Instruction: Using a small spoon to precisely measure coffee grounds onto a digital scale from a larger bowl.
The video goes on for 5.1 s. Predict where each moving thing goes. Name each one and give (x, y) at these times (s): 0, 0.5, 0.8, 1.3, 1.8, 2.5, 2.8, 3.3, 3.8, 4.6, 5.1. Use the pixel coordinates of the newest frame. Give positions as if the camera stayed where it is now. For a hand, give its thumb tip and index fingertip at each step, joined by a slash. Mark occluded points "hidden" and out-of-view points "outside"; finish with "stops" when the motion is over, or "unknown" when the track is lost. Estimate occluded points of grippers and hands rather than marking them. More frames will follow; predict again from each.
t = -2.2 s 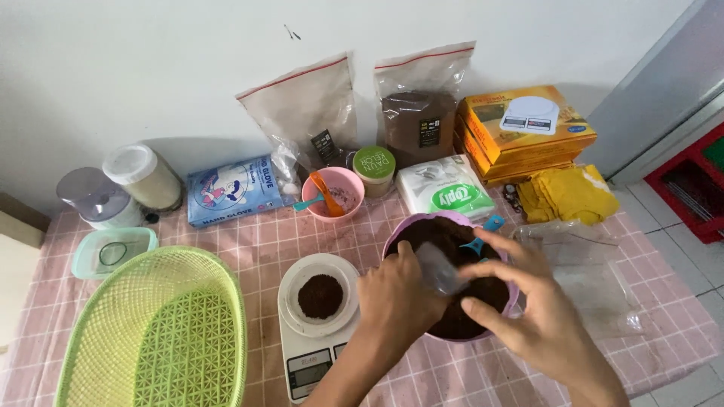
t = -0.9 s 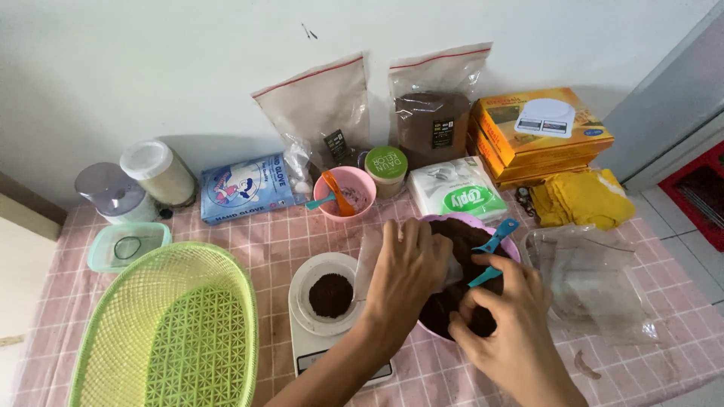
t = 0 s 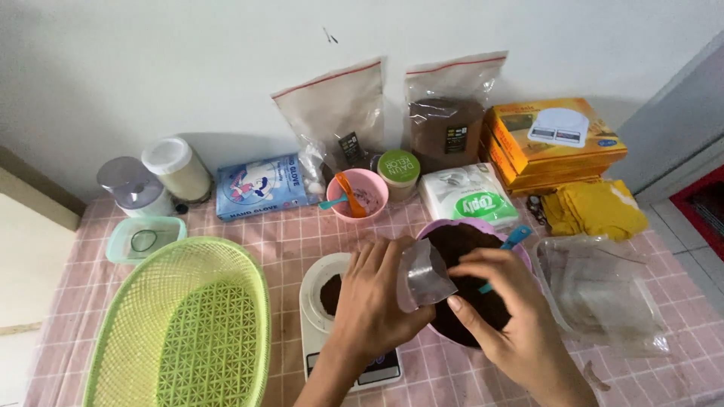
small clear plastic zip bag: (423, 277) (437, 289) (433, 294) (457, 276) (390, 313) (369, 341) (390, 355) (368, 367) (309, 382) (309, 357) (323, 345)
small teal plastic spoon: (486, 287) (486, 287) (486, 287) (486, 287) (486, 287) (486, 287) (486, 287) (486, 287) (486, 287) (510, 278) (475, 286)
left hand: (430, 303)/(413, 244) (437, 317)/(425, 298) (441, 307)/(429, 302) (444, 321)/(435, 266) (381, 359)/(364, 266) (368, 387)/(323, 301) (383, 392)/(336, 309) (370, 371)/(347, 315) (351, 391)/(310, 326) (335, 348)/(304, 314) (336, 334)/(313, 307)
right hand: (453, 301)/(455, 279) (469, 334)/(462, 315) (466, 341)/(457, 316) (479, 297)/(477, 277) (432, 335)/(432, 335) (427, 332)/(418, 340) (401, 340)/(393, 303) (375, 334)/(386, 341) (492, 279)/(520, 254) (520, 278)/(518, 270) (495, 293)/(488, 282)

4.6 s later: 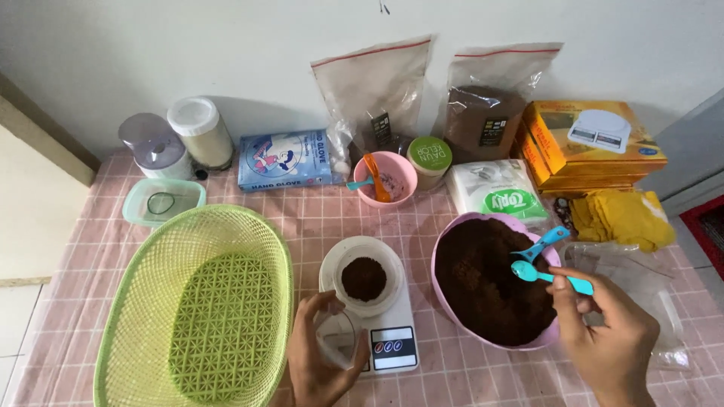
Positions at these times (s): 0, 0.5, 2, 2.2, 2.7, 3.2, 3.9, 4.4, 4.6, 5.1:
small clear plastic zip bag: (337, 337) (348, 326) (340, 314) (342, 314) (339, 309) (341, 314) stops
small teal plastic spoon: (550, 278) (512, 282) (399, 298) (380, 312) (404, 292) (388, 299) (399, 313) (408, 299) (395, 293) (394, 290)
left hand: (363, 330)/(334, 293) (361, 316)/(342, 287) (355, 310)/(333, 276) (359, 313)/(332, 277) (357, 309)/(329, 271) (360, 335)/(334, 279) (361, 331)/(333, 280) (364, 334)/(333, 285) stops
right hand: (561, 279)/(558, 271) (535, 292)/(526, 280) (415, 302)/(403, 292) (396, 320)/(384, 310) (436, 311)/(421, 292) (397, 315)/(392, 294) (418, 324)/(404, 311) (418, 320)/(412, 300) (396, 308)/(393, 290) (405, 295)/(397, 286)

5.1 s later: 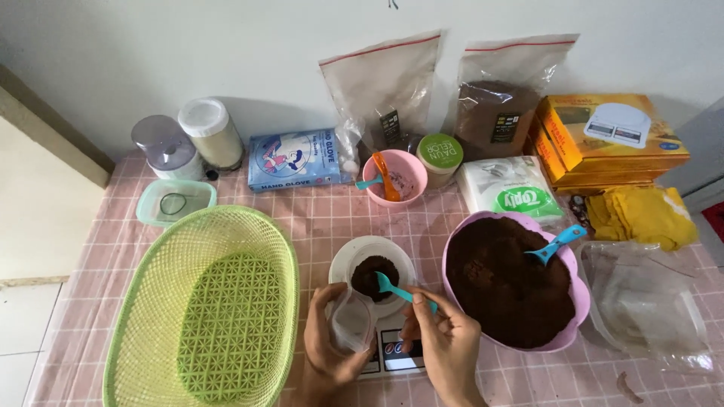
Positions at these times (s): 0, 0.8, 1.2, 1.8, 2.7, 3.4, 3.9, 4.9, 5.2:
small teal plastic spoon: (403, 294) (408, 290) (416, 295) (423, 294) (414, 292) (410, 295) (408, 321) (375, 349) (384, 334)
right hand: (414, 299)/(406, 290) (425, 301)/(416, 287) (431, 306)/(421, 292) (443, 310)/(433, 293) (424, 313)/(417, 293) (424, 307)/(414, 294) (431, 331)/(415, 317) (388, 368)/(376, 349) (408, 354)/(396, 336)

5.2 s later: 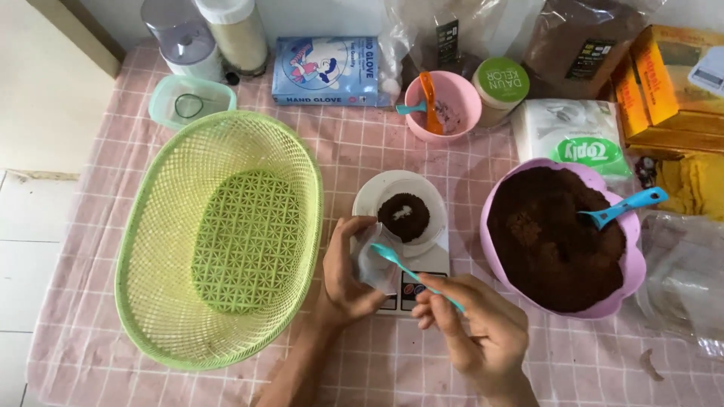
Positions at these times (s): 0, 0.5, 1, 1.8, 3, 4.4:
small teal plastic spoon: (413, 275) (441, 229) (424, 241) (423, 266) (437, 218) (436, 266)
left hand: (392, 274)/(370, 222) (386, 263)/(365, 219) (390, 267)/(368, 221) (391, 267)/(368, 220) (388, 257)/(365, 219) (391, 259)/(367, 220)
right hand: (438, 300)/(426, 279) (445, 245)/(441, 230) (437, 250)/(429, 236) (448, 273)/(430, 264) (444, 237)/(439, 221) (464, 279)/(445, 262)

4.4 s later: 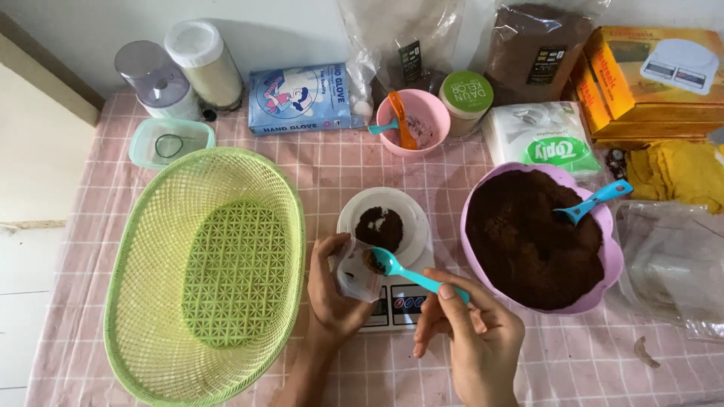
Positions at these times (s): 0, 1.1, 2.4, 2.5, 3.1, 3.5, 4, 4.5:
small teal plastic spoon: (416, 278) (409, 250) (388, 288) (402, 279) (394, 222) (399, 233) (393, 240) (393, 245)
right hand: (443, 288)/(424, 273) (420, 263)/(412, 249) (410, 312)/(395, 291) (424, 303)/(411, 281) (399, 242)/(391, 224) (413, 250)/(401, 230) (413, 263)/(399, 239) (410, 266)/(395, 242)

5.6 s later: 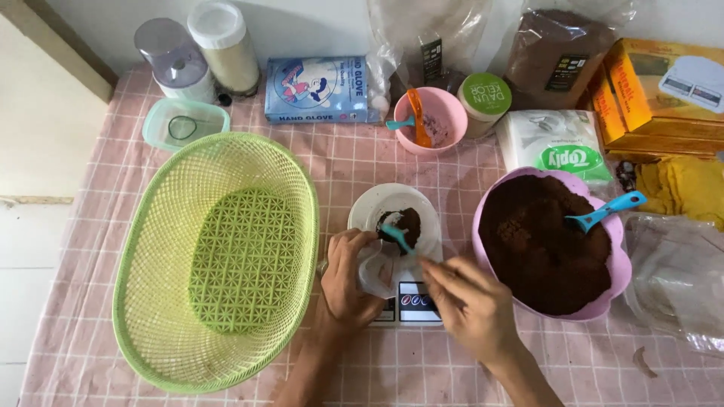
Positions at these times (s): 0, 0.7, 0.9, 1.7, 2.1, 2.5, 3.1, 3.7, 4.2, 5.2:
small clear plastic zip bag: (378, 271) (379, 271) (382, 273) (379, 275) (375, 273) (374, 273) (372, 270) (364, 272) (364, 264) (382, 278)
small teal plastic spoon: (408, 249) (420, 247) (420, 247) (414, 254) (420, 249) (422, 249) (425, 255) (379, 287) (430, 233) (424, 230)
left hand: (386, 264)/(376, 239) (386, 260)/(377, 245) (388, 262)/(378, 244) (380, 270)/(375, 243) (383, 264)/(374, 243) (385, 264)/(369, 241) (384, 269)/(362, 234) (387, 283)/(350, 231) (374, 253)/(353, 226) (400, 258)/(387, 240)
right hand: (430, 279)/(426, 260) (433, 286)/(434, 265) (431, 286)/(429, 269) (434, 271)/(425, 255) (442, 271)/(431, 256) (448, 270)/(438, 260) (450, 276)/(440, 259) (396, 322)/(390, 295) (445, 256)/(437, 236) (440, 263)/(432, 244)

